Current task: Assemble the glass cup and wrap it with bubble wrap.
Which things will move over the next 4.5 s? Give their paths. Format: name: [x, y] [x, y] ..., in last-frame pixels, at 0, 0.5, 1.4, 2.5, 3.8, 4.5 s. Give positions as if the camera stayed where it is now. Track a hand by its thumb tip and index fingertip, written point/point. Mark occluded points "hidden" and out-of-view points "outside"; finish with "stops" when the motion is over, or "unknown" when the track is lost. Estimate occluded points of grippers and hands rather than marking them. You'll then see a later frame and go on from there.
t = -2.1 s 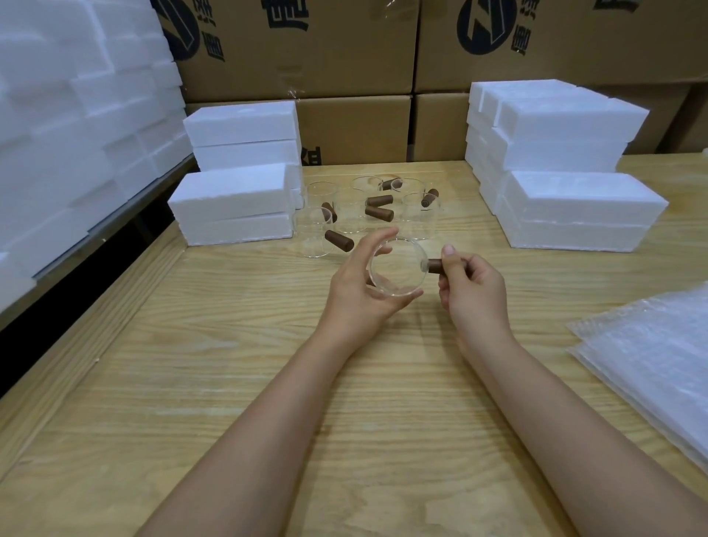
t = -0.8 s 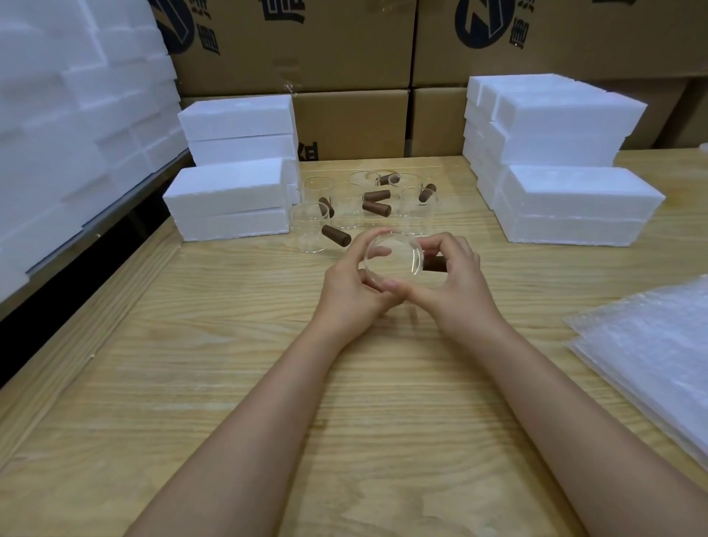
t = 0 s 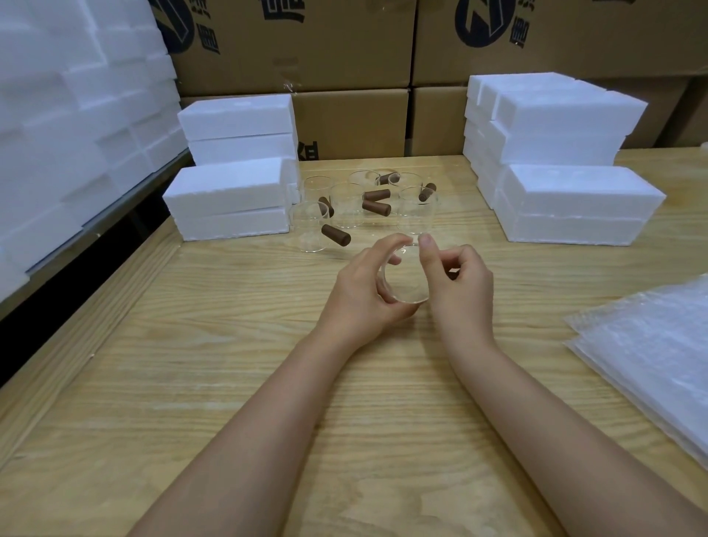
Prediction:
glass cup with wooden handle: [406, 273] [407, 269] [403, 267] [391, 247] [403, 243] [409, 236]
left hand: [417, 302]/[411, 239] [412, 300]/[409, 240] [412, 287]/[404, 235] [370, 232]/[390, 240] [406, 256]/[390, 228] [400, 266]/[390, 223]
right hand: [419, 234]/[425, 261] [373, 265]/[424, 253] [364, 274]/[420, 244] [444, 233]/[444, 231] [396, 252]/[430, 239] [444, 237]/[417, 242]

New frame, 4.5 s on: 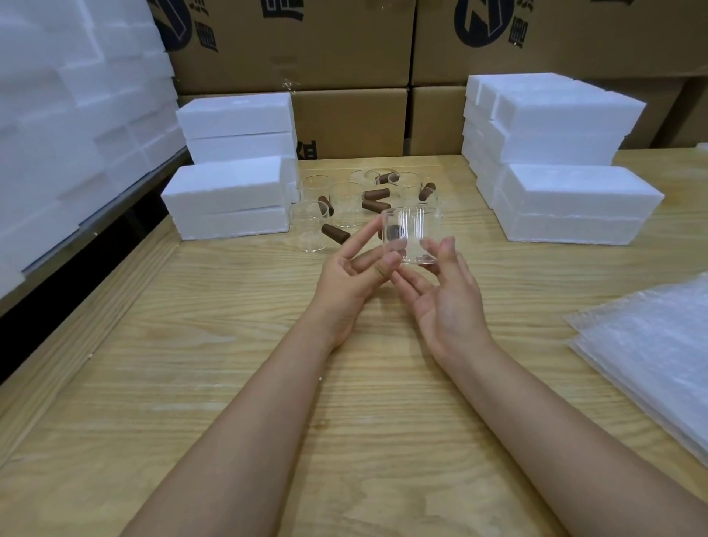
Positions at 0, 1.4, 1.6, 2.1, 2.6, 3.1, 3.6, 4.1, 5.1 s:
glass cup with wooden handle: [410, 235] [414, 237] [416, 242] [411, 237] [408, 240] [407, 242] [382, 250] [400, 264] [382, 263]
left hand: [402, 265]/[391, 222] [401, 266]/[389, 241] [407, 269]/[391, 236] [372, 236]/[380, 227] [401, 259]/[385, 231] [401, 245]/[384, 227] [393, 242]/[390, 247] [418, 271]/[404, 248] [381, 236]/[405, 261]
right hand: [445, 236]/[418, 241] [444, 220]/[446, 225] [417, 233]/[434, 229] [430, 232]/[410, 232] [424, 237]/[409, 237] [429, 235]/[406, 242] [478, 227]/[450, 228] [469, 231]/[456, 261] [387, 259]/[402, 251]

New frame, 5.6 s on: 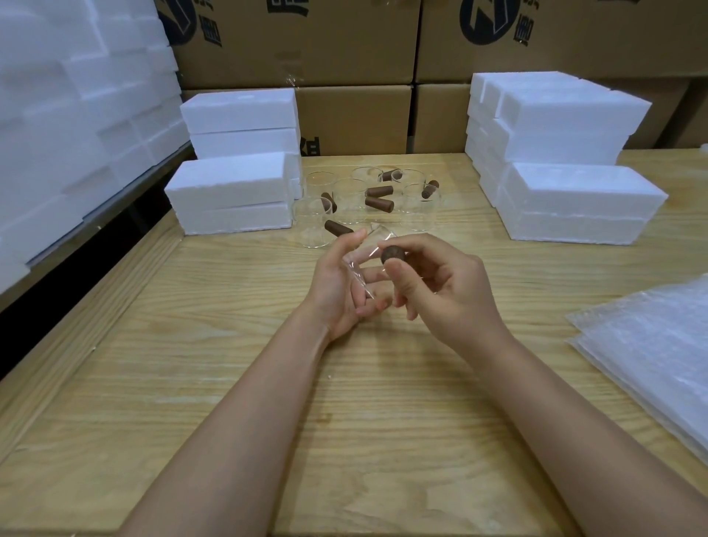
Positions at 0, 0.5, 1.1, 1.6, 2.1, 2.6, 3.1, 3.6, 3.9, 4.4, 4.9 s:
glass cup with wooden handle: [376, 264] [376, 262] [380, 253] [403, 257] [407, 255] [406, 258] [413, 257] [405, 254] [408, 253] [409, 253] [400, 258]
left hand: [371, 232]/[398, 255] [368, 228]/[390, 251] [371, 233]/[395, 231] [423, 293]/[397, 230] [423, 287]/[394, 226] [425, 273]/[391, 223] [437, 289]/[408, 221] [421, 281]/[395, 220] [421, 282]/[402, 220] [428, 282]/[397, 219] [426, 286]/[389, 229]
right hand: [383, 259]/[378, 246] [400, 241]/[382, 252] [388, 255]/[399, 240] [453, 232]/[452, 255] [460, 250]/[444, 258] [454, 225]/[449, 250] [451, 248]/[446, 257] [453, 239]/[448, 246] [455, 242]/[447, 249] [460, 235]/[453, 247] [451, 235]/[451, 247]

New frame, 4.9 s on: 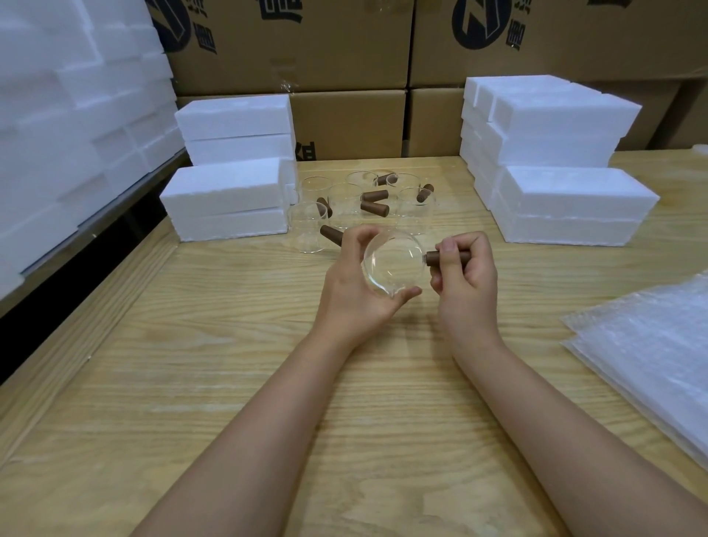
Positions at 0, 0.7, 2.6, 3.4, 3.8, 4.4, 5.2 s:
glass cup with wooden handle: [395, 262] [397, 262] [386, 275] [386, 277] [386, 277] [354, 277] [394, 278]
bubble wrap bag: [655, 348] [655, 348] [481, 187] [398, 227] [404, 217] [365, 214] [374, 215]
left hand: [421, 290]/[383, 234] [424, 286]/[387, 227] [383, 242]/[372, 218] [371, 253]/[374, 230] [357, 210]/[363, 179] [308, 204]/[320, 157] [326, 215]/[334, 179]
right hand: [446, 240]/[445, 251] [438, 241]/[444, 243] [483, 172]/[473, 181] [436, 177]/[422, 182] [484, 148]/[470, 134] [405, 276]/[405, 269] [458, 250]/[421, 243]

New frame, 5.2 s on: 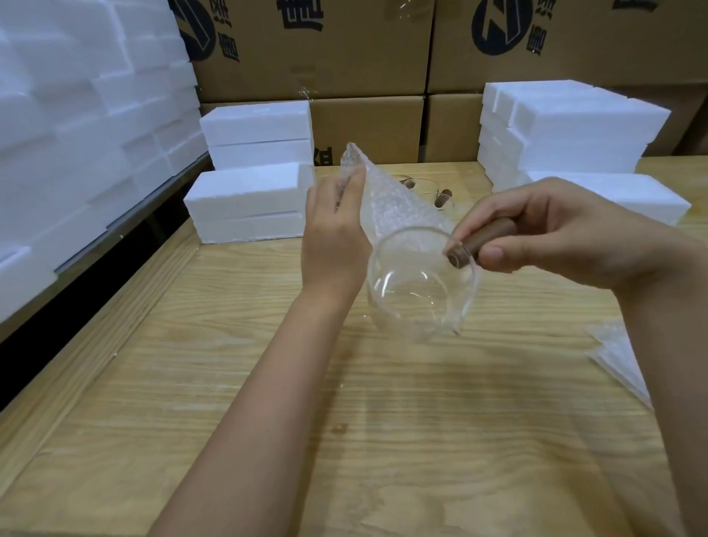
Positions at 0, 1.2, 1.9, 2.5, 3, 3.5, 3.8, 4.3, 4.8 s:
glass cup with wooden handle: [423, 282] [448, 264] [458, 247] [427, 261] [412, 247] [410, 247] [412, 269] [410, 278] [419, 277]
bubble wrap bag: [396, 219] [447, 250] [461, 211] [433, 205] [440, 229] [439, 218] [434, 228] [424, 241] [418, 255]
left hand: [346, 219]/[354, 184] [423, 204]/[452, 191] [370, 214]/[393, 219] [419, 226]/[404, 203] [408, 226]/[409, 210] [413, 234]/[396, 220] [404, 261]/[406, 237] [395, 260]/[400, 248] [410, 268]/[414, 261]
right hand: [486, 255]/[446, 248] [443, 226]/[444, 228] [497, 217]/[475, 213] [430, 236]/[429, 229] [502, 184]/[522, 234] [472, 235]/[450, 229] [468, 208]/[453, 215] [451, 217]/[437, 222] [423, 259]/[414, 246]

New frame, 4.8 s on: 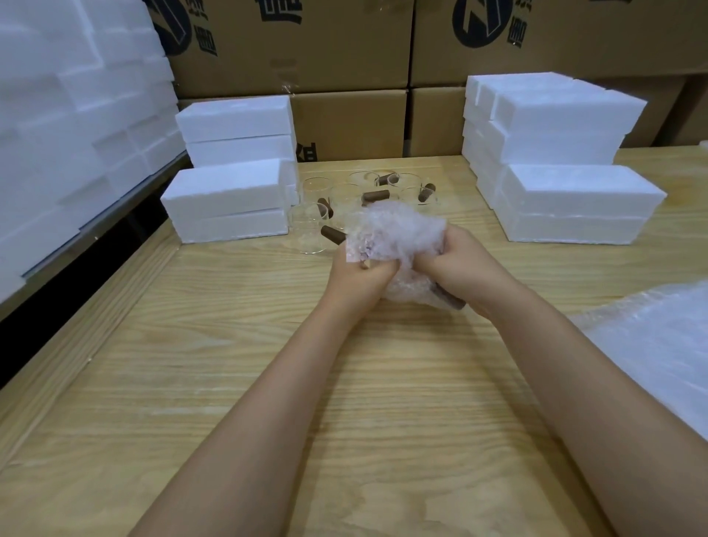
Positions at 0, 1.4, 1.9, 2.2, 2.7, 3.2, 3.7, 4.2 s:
glass cup with wooden handle: [400, 272] [394, 262] [398, 262] [406, 256] [413, 246] [411, 244] [405, 250] [401, 254]
bubble wrap bag: [399, 250] [395, 258] [399, 252] [406, 250] [418, 244] [413, 243] [406, 249] [403, 253]
left hand: [392, 264]/[395, 256] [374, 260]/[393, 211] [386, 263]/[408, 230] [406, 259]/[409, 226] [430, 262]/[403, 226] [403, 257]/[397, 232] [396, 266]/[383, 223] unknown
right hand: [405, 254]/[395, 241] [397, 254]/[397, 206] [395, 255]/[401, 245] [422, 248]/[411, 222] [436, 221]/[434, 219] [445, 228]/[449, 230] [435, 241]/[438, 240] unknown

